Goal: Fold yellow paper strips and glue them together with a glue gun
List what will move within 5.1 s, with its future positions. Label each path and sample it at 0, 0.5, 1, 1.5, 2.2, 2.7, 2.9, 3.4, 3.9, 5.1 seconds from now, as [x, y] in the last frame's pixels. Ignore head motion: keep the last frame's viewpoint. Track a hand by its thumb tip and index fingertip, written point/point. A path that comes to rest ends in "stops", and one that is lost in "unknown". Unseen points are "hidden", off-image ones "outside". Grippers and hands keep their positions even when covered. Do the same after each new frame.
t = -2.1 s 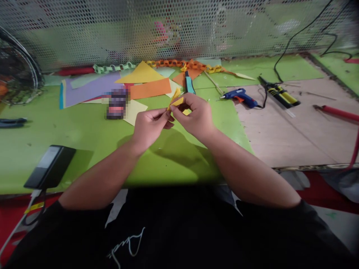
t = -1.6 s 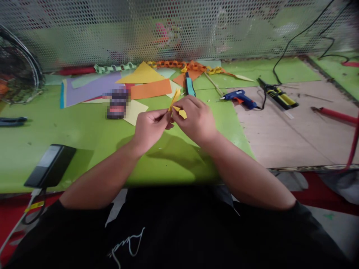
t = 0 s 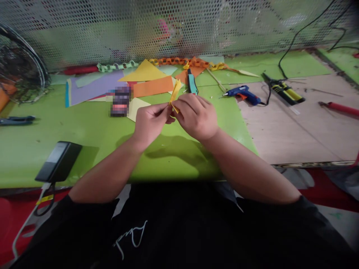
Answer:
left hand: [177, 105]/[176, 108] [178, 104]/[178, 111] [173, 100]/[174, 105] [176, 106]/[176, 106] [176, 110]/[179, 107] [177, 109]/[179, 112] [175, 104]/[175, 105] [172, 104]/[174, 102] [173, 109]/[171, 102] [178, 113]/[176, 104]
right hand: [176, 108]/[171, 106] [175, 108]/[171, 112] [171, 110]/[166, 105] [176, 105]/[172, 103] [181, 104]/[176, 105] [178, 108]/[173, 105] [176, 111]/[166, 102] [175, 108]/[168, 98] [178, 110]/[165, 100] [173, 105]/[176, 102]

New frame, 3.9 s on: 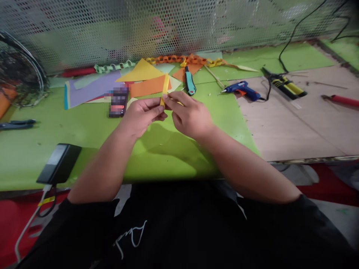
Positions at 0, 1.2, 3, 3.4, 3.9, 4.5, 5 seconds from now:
blue hot glue gun: [241, 88] [241, 88] [247, 81] [251, 73] [256, 82] [266, 55] [216, 75]
folded yellow paper strip: [165, 90] [171, 91] [169, 97] [166, 96] [172, 101] [171, 99] [167, 94]
left hand: [169, 107]/[168, 101] [174, 112]/[172, 102] [170, 110]/[168, 103] [169, 111]/[166, 104] [173, 113]/[171, 108] [171, 111]/[170, 105] [169, 108]/[167, 103]
right hand: [174, 108]/[161, 98] [169, 103]/[172, 100] [252, 91]/[256, 94] [253, 90]/[255, 88] [259, 94]/[261, 90] [249, 76]/[249, 72] [218, 78]/[209, 98]

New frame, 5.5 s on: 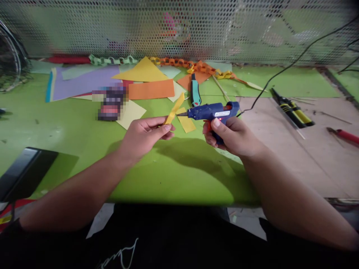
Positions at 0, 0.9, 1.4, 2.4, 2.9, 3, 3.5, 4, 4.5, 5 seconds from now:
blue hot glue gun: [215, 113] [214, 113] [211, 114] [213, 117] [262, 83] [273, 81] [285, 122] [282, 121] stops
folded yellow paper strip: [174, 110] [177, 111] [178, 112] [177, 110] [171, 107] [170, 110] [163, 114] [166, 110] [160, 105] [167, 106]
left hand: [174, 126]/[172, 119] [175, 127]/[174, 120] [176, 128]/[174, 120] [175, 127]/[174, 121] [173, 125]/[173, 118] [170, 125]/[171, 120] [159, 123]/[158, 118] [165, 123]/[160, 118] [157, 117]/[154, 113] [165, 120]/[160, 115]
right hand: [211, 118]/[206, 133] [209, 120]/[210, 139] [207, 122]/[209, 141] [204, 128]/[210, 140] [243, 99]/[247, 106] [252, 97]/[257, 103] [247, 101]/[255, 106] [177, 118]/[179, 108] [208, 98]/[214, 100] [215, 97]/[216, 98]

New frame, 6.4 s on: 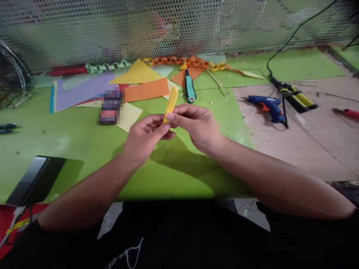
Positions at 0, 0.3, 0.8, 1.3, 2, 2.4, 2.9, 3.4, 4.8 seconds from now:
folded yellow paper strip: [171, 105] [170, 104] [168, 104] [168, 105] [157, 103] [163, 106] [159, 109] [160, 110] [151, 111]
left hand: [174, 123]/[171, 118] [173, 124]/[171, 119] [174, 123]/[169, 118] [174, 123]/[171, 119] [165, 114]/[164, 115] [167, 117]/[170, 119] [169, 117]/[169, 124] [168, 121]/[168, 124] [154, 106]/[154, 110]
right hand: [165, 119]/[171, 114] [165, 119]/[172, 114] [165, 120]/[170, 114] [165, 116]/[171, 119] [174, 114]/[178, 108] [168, 126]/[166, 117] [169, 126]/[163, 124] [176, 115]/[171, 118] [159, 131]/[159, 117]

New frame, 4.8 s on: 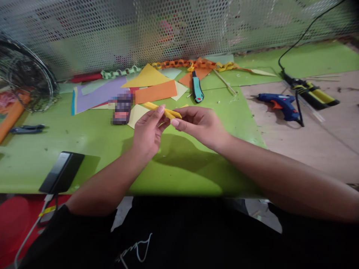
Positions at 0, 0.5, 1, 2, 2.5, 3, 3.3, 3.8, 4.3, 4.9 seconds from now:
folded yellow paper strip: [161, 111] [161, 110] [161, 111] [164, 113] [168, 116] [163, 113] [168, 108] [165, 109] stops
left hand: [164, 106]/[163, 110] [166, 108]/[165, 110] [167, 108]/[164, 112] [172, 113]/[168, 115] [174, 116]/[172, 117] [169, 110]/[165, 114] [169, 111]/[167, 108] [167, 109]/[163, 107] [168, 113]/[163, 106] [168, 113]/[164, 105]
right hand: [169, 128]/[168, 116] [173, 115]/[173, 119] [174, 114]/[173, 119] [170, 118]/[174, 122] [171, 124]/[174, 123] [170, 123]/[170, 118] [177, 116]/[179, 112] [175, 118]/[176, 113] [174, 120]/[175, 115] [174, 119]/[174, 116]

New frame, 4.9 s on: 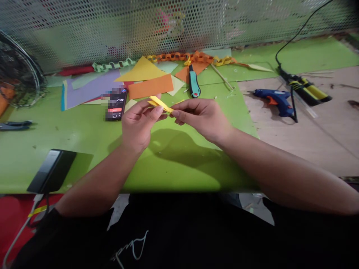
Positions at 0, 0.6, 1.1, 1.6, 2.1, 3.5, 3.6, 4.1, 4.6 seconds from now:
folded yellow paper strip: [161, 105] [161, 104] [159, 104] [162, 105] [163, 105] [158, 106] [156, 106] [156, 112] [155, 110]
folded yellow paper strip: hidden hidden [186, 110] [183, 108] [174, 101] [184, 113] [181, 111] [181, 107] [180, 108]
left hand: [163, 107]/[159, 99] [164, 107]/[158, 102] [157, 100]/[154, 103] [161, 104]/[156, 105] [164, 105]/[160, 105] [162, 104]/[157, 104] [160, 105]/[156, 103] [166, 113]/[159, 106] [164, 115]/[161, 107]
right hand: [169, 114]/[169, 112] [166, 116]/[169, 115] [197, 92]/[196, 94] [193, 110]/[193, 113] [176, 106]/[179, 111] [172, 114]/[168, 107] [170, 114]/[170, 104] [172, 112]/[175, 108] [172, 116]/[173, 108]

